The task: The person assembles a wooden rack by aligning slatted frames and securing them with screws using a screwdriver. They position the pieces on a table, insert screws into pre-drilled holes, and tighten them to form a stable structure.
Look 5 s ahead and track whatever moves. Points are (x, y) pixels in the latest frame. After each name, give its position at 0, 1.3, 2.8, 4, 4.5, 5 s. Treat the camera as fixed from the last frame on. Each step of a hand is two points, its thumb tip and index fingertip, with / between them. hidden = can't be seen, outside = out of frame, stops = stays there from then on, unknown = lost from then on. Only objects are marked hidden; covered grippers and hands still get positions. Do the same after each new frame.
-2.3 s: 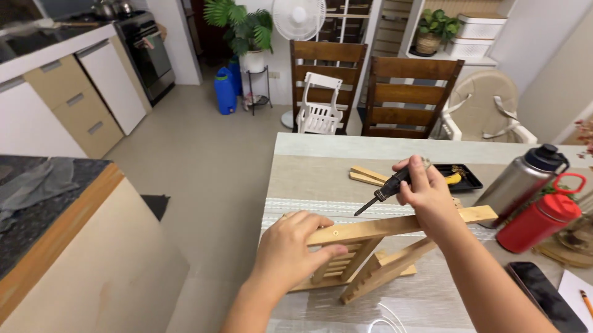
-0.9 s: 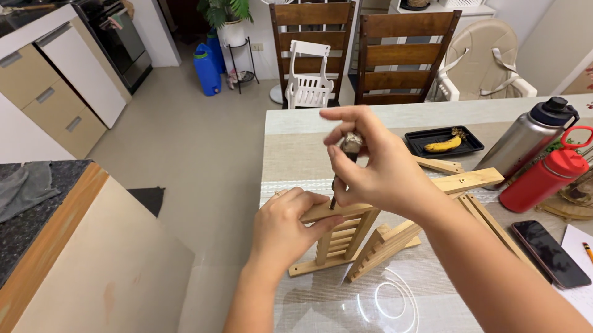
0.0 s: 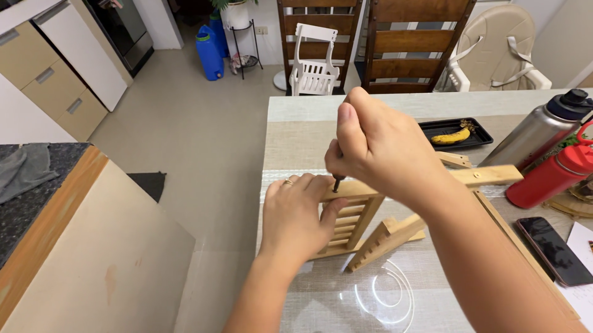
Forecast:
black screwdriver: (340, 172) (350, 155) (347, 145) (354, 152) (356, 152) (345, 152)
left hand: (345, 199)/(331, 183) (356, 199)/(335, 181) (351, 188)/(334, 166) (358, 195)/(337, 162) (378, 267)/(358, 245) (397, 273)/(384, 273)
right hand: (338, 120)/(354, 128) (350, 132)/(353, 121) (347, 125)/(354, 110) (360, 132)/(360, 115) (360, 133)/(359, 116) (351, 141)/(346, 126)

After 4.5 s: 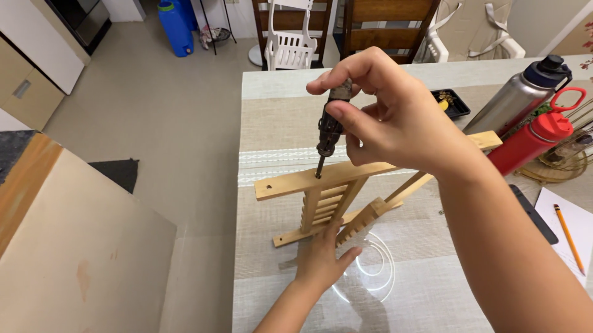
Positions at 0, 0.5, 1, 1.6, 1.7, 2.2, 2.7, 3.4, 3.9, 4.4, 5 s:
black screwdriver: (331, 128) (320, 128) (346, 150) (342, 137) (341, 138) (347, 139) (363, 139) (358, 171) (357, 179) (360, 182) (348, 196)
wooden slatted rack: (357, 196) (350, 202) (383, 216) (387, 212) (388, 213) (390, 214) (394, 214) (401, 210) (394, 214) (392, 233) (399, 239)
left hand: (360, 245)/(340, 225) (379, 249)/(367, 250) (369, 259)/(360, 247) (399, 270)/(380, 259) (409, 274)/(386, 263) (396, 297)/(384, 277) (342, 229)/(319, 193) (337, 208)/(331, 193) (332, 213)/(319, 203) (346, 211)/(335, 206) (338, 225)/(325, 203)
right hand: (335, 106)/(333, 87) (326, 117)/(320, 100) (344, 123)/(346, 78) (340, 111)/(335, 76) (339, 111)/(334, 78) (347, 109)/(346, 71) (370, 112)/(371, 71) (363, 176)/(353, 147) (352, 184)/(343, 161) (360, 174)/(354, 151) (348, 178)/(336, 155)

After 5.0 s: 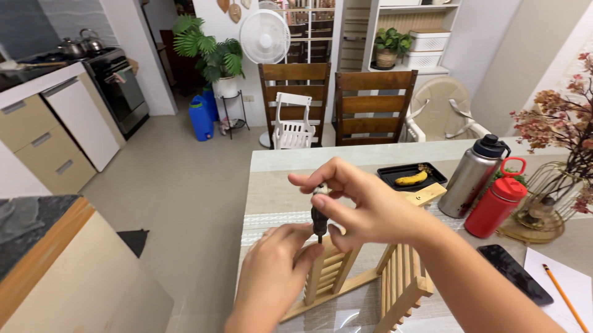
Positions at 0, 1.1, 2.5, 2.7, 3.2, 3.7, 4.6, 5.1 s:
black screwdriver: (320, 215) (328, 209) (321, 198) (318, 202) (314, 201) stops
left hand: (318, 245)/(309, 230) (333, 264)/(315, 214) (323, 232)/(314, 232) (324, 234)/(314, 232) (322, 234)/(314, 233) (318, 239)/(309, 241) (317, 242)/(307, 240) (315, 245)/(306, 239)
right hand: (318, 202)/(311, 188) (337, 194)/(331, 181) (328, 181)/(325, 172) (329, 190)/(324, 178) (319, 188)/(321, 176) (306, 184)/(310, 170) (304, 186)/(304, 172) (303, 199)/(305, 179)

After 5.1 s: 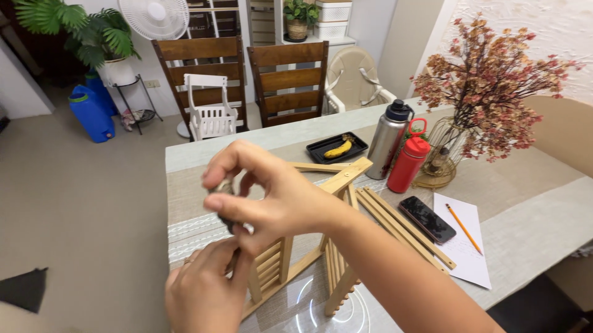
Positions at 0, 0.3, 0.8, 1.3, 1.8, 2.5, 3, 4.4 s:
black screwdriver: (226, 211) (233, 203) (234, 205) (232, 204) (241, 199) (237, 205) (230, 201) (252, 197)
wooden slatted rack: (315, 242) (304, 248) (304, 248) (302, 249) (301, 248) (311, 239) (324, 223) (297, 251)
left hand: (248, 247)/(237, 244) (253, 240)/(244, 243) (256, 240)/(245, 243) (256, 240)/(244, 244) (261, 243)/(248, 238) (256, 242)/(244, 250) (251, 252)/(235, 242) (262, 237)/(249, 235)
right hand: (216, 209)/(214, 184) (227, 182)/(231, 168) (222, 184)/(230, 174) (218, 183)/(226, 168) (240, 175)/(239, 165) (230, 187)/(224, 163) (215, 214)/(213, 179) (246, 185)/(253, 159)

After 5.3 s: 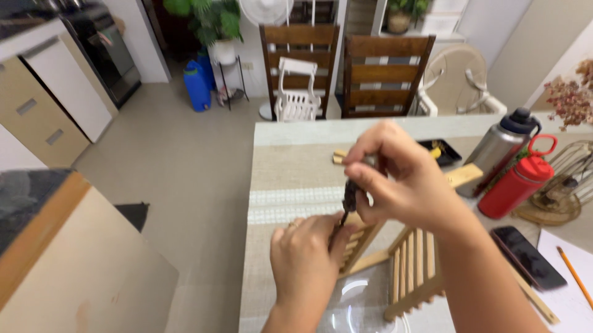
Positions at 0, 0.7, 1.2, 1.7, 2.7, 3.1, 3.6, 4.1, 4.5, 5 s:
black screwdriver: (351, 194) (347, 188) (349, 188) (354, 205) (354, 188) (347, 187) (355, 177) (358, 173) (359, 152) (343, 134)
wooden slatted rack: (389, 248) hidden hidden hidden (396, 247) (398, 246) (403, 253) (410, 253) (401, 232) (385, 212)
right hand: (349, 172)/(349, 156) (346, 170)/(345, 159) (351, 171)/(348, 165) (354, 190)/(343, 181) (356, 161)/(352, 157) (350, 178)/(346, 160) (339, 157)/(342, 139) (343, 156)/(340, 131) (352, 136)/(349, 111) (339, 117)/(337, 100)

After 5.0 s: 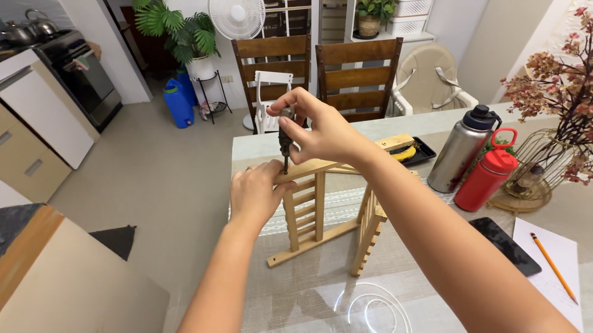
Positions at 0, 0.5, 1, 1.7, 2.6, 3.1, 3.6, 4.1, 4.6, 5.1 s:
wooden slatted rack: (338, 203) (334, 202) (334, 198) (330, 201) (332, 198) (329, 197) (330, 197) (327, 198) stops
left hand: (294, 185)/(281, 172) (296, 182)/(282, 170) (298, 176)/(284, 172) (300, 175)/(286, 171) (302, 173)/(288, 169) (302, 173)/(287, 168) (301, 173)/(288, 169) (301, 173)/(288, 165) (296, 167)/(288, 169) (297, 160)/(289, 162)
right hand: (279, 125)/(277, 111) (276, 116)/(280, 112) (287, 133)/(284, 125) (282, 139)/(275, 109) (292, 125)/(291, 119) (280, 124)/(283, 113) (286, 120)/(286, 111) (283, 120)/(295, 114) (277, 135)/(276, 106) (280, 130)/(272, 106)

